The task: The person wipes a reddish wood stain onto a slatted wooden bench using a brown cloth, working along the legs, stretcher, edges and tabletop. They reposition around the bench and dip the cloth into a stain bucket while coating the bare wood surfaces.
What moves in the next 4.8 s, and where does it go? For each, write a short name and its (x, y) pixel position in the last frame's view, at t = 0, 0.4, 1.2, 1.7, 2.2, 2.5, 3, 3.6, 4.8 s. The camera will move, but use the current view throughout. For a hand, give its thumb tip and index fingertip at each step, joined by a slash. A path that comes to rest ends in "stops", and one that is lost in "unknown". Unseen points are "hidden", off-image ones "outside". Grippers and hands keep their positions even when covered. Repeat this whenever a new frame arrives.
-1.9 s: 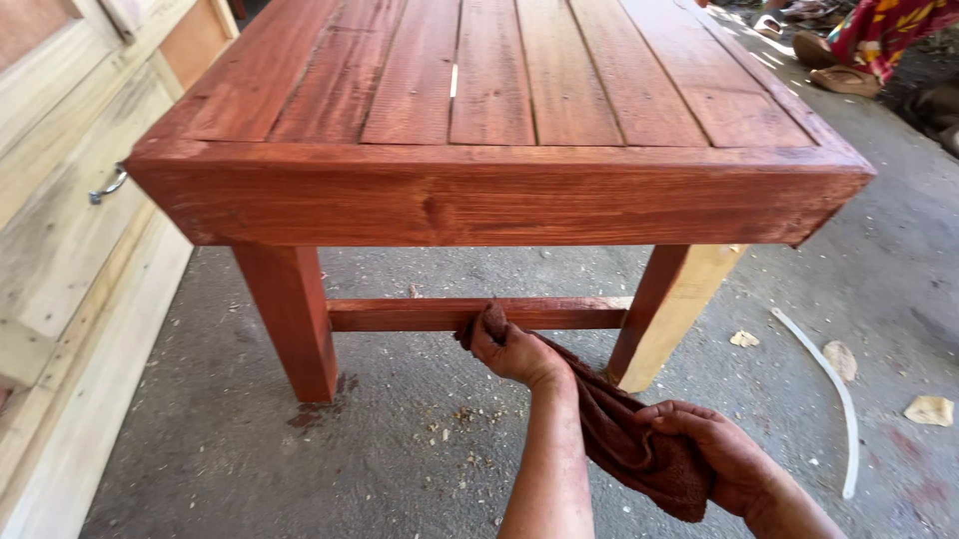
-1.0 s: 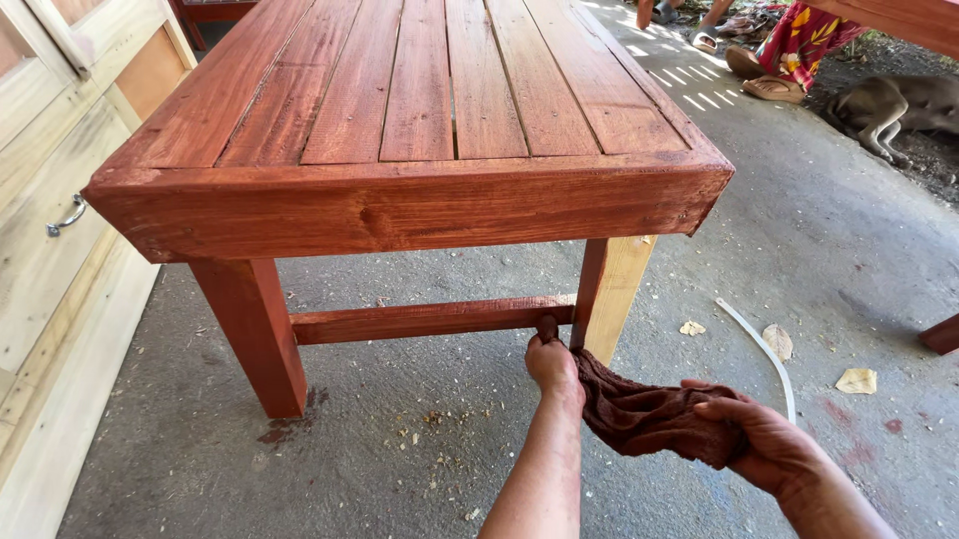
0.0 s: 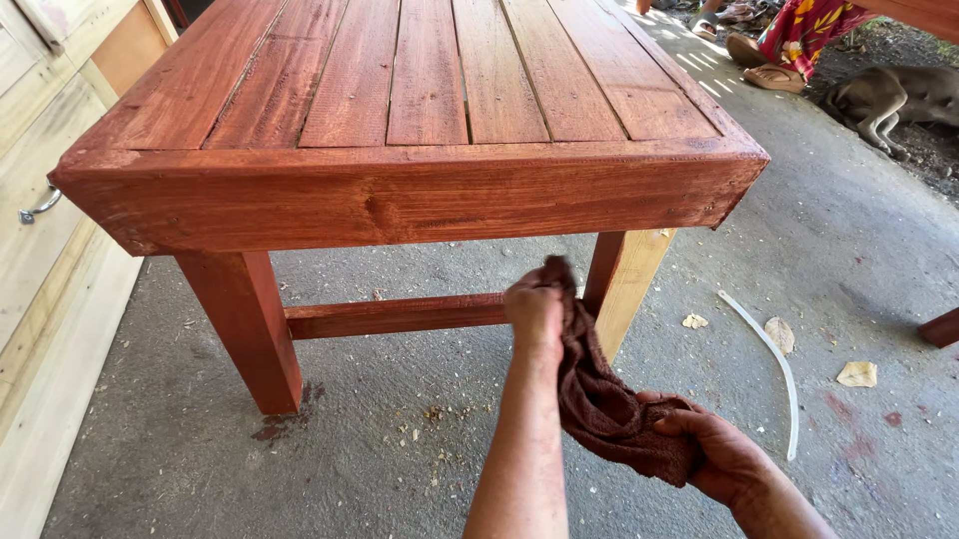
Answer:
brown staining cloth: (602, 407) (629, 393) (632, 359) (580, 391) (572, 397) (583, 391) (598, 358) (608, 346) (591, 356)
left hand: (553, 290)/(560, 273) (528, 352)/(530, 332) (645, 415)/(611, 395) (591, 415)/(565, 394) (587, 404)/(553, 393) (597, 392)/(572, 381) (597, 368)/(585, 363) (612, 351)/(600, 335) (600, 377)/(587, 361)
right hand: (659, 422)/(633, 396) (701, 373)/(682, 350) (647, 271)/(662, 266) (574, 329)/(574, 323) (579, 336)/(575, 328) (591, 288)/(583, 275) (612, 248)/(611, 230) (622, 229)/(622, 214) (600, 265)/(602, 260)

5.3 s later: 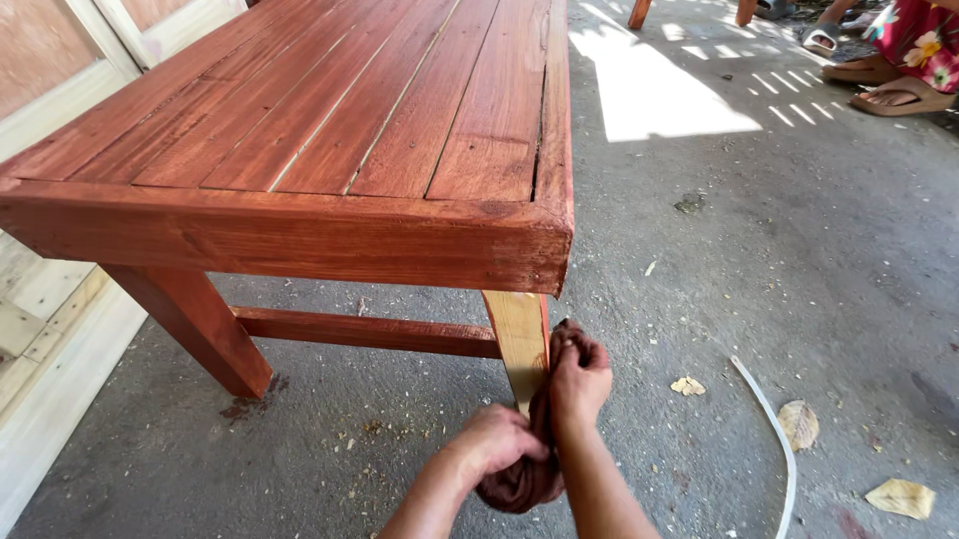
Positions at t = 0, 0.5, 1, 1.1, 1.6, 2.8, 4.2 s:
brown staining cloth: (539, 446) (553, 458) (551, 452) (548, 445) (538, 422) (543, 458) (558, 493)
left hand: (543, 457)/(536, 442) (561, 471)/(556, 451) (556, 452)/(544, 441) (553, 456)/(546, 448) (544, 435)/(550, 424) (534, 454)/(550, 450) (558, 478)/(555, 473)
right hand: (573, 334)/(572, 329) (566, 351)/(574, 352) (561, 349)/(575, 353) (564, 355)/(572, 362) (565, 298)/(558, 295) (586, 367)/(572, 358) (559, 408)/(557, 395)

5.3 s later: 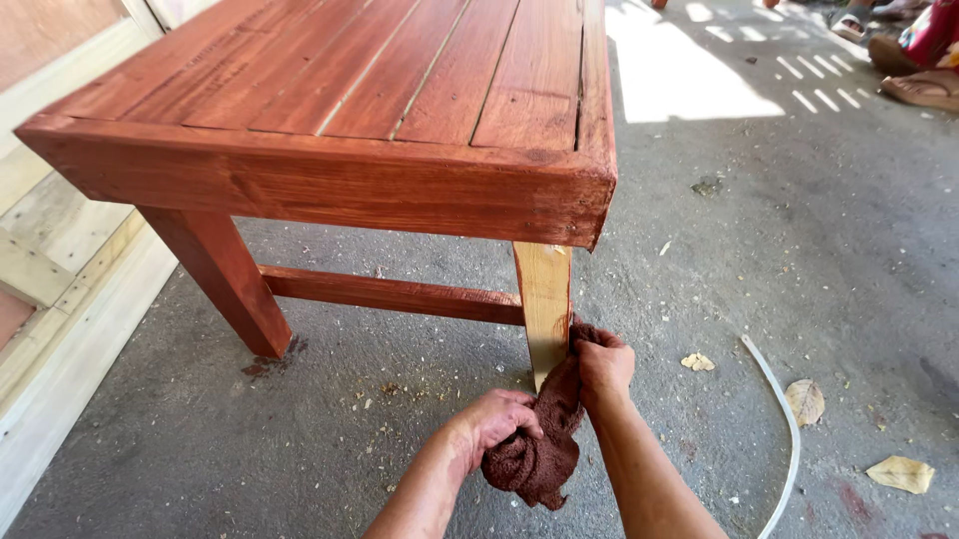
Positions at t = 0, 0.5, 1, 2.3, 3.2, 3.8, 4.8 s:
brown staining cloth: (545, 437) (557, 386) (574, 375) (631, 325) (622, 314) (614, 356) (621, 326)
left hand: (537, 431)/(538, 405) (537, 396)/(557, 381) (514, 415)/(535, 403) (555, 381)/(553, 363) (596, 283)/(583, 276) (550, 323)/(527, 306) (599, 318)/(546, 308)
right hand: (576, 337)/(575, 322) (597, 246)/(597, 225) (656, 259)/(652, 235) (700, 287)/(685, 277) (643, 294)/(630, 292) (638, 325)/(629, 321) (693, 283)/(679, 275)

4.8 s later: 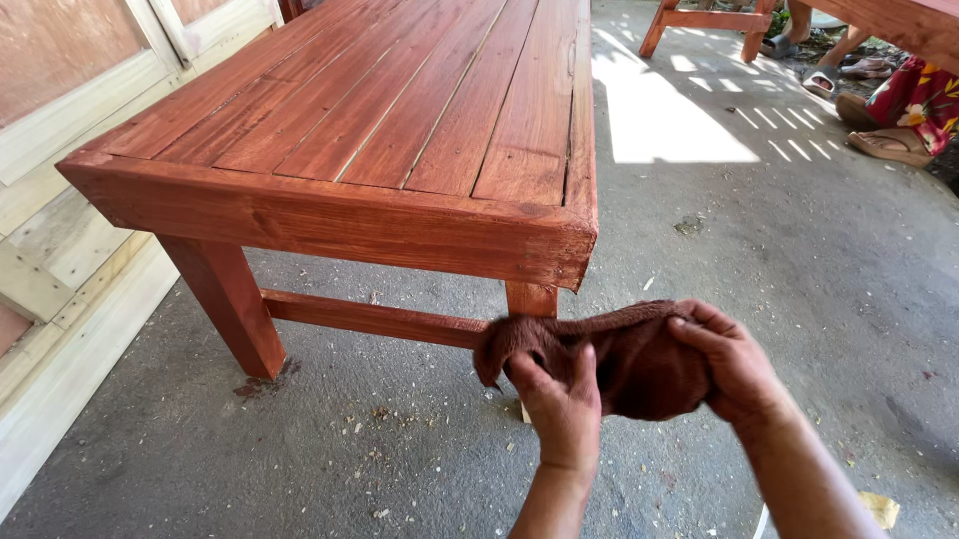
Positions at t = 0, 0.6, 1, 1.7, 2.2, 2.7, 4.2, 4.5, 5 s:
brown staining cloth: (605, 359) (631, 366) (643, 348) (639, 343) (633, 381) (612, 432) (606, 469) stops
left hand: (586, 351)/(536, 340) (517, 368)/(506, 334) (548, 411)/(535, 375) (573, 304)/(539, 287) (564, 343)/(529, 329) (542, 407)/(509, 397) (536, 424)/(533, 435) (561, 418)/(565, 425) (529, 418)/(539, 401)
right hand: (673, 321)/(660, 313) (702, 297)/(690, 293) (708, 282)/(697, 277) (706, 292)/(687, 289) (680, 345)/(667, 343) (639, 397)/(629, 400) (605, 441)/(607, 455) (609, 434)/(605, 442) (617, 430)/(606, 438)

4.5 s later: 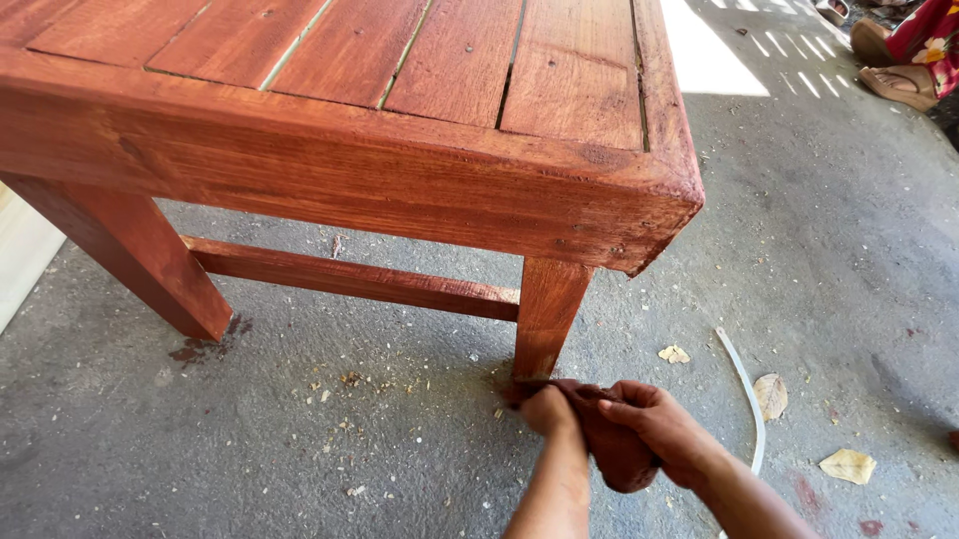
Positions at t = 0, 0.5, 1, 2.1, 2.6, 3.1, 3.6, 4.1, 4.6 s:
brown staining cloth: (602, 430) (599, 427) (603, 422) (623, 345) (526, 435) (503, 401) (489, 392) (484, 384) (491, 334)
left hand: (548, 377)/(552, 382) (516, 379)/(526, 360) (528, 372)/(545, 347) (566, 283)/(572, 271) (445, 345)/(463, 339) (452, 361)/(464, 350) (443, 368)/(444, 356) (424, 355)/(425, 338) (411, 306)/(414, 275)
right hand: (604, 399)/(598, 407) (613, 397)/(599, 402) (636, 374)/(624, 375) (685, 317)/(642, 314) (580, 430)/(562, 435) (535, 394)/(510, 391) (539, 386)/(520, 377) (551, 360)/(538, 351) (573, 296)/(551, 292)

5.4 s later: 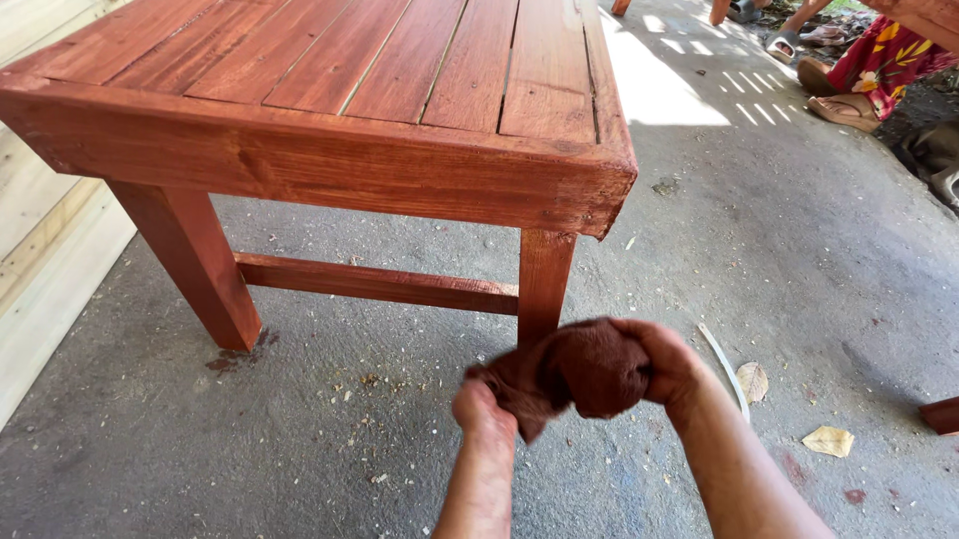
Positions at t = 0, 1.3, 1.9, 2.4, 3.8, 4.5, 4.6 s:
brown staining cloth: (563, 374) (611, 420) (637, 420) (648, 399) (554, 380) (543, 318) (545, 308)
left hand: (487, 368)/(500, 343) (528, 371)/(528, 365) (575, 385)/(572, 371) (616, 372)/(632, 359) (523, 369)/(552, 357) (497, 327)/(505, 309) (496, 312)/(501, 294)
right hand: (610, 319)/(589, 330) (627, 404)/(615, 400) (651, 377)/(636, 382) (665, 354)/(654, 340) (579, 347)/(572, 343) (576, 226)/(550, 220) (573, 224)/(548, 220)

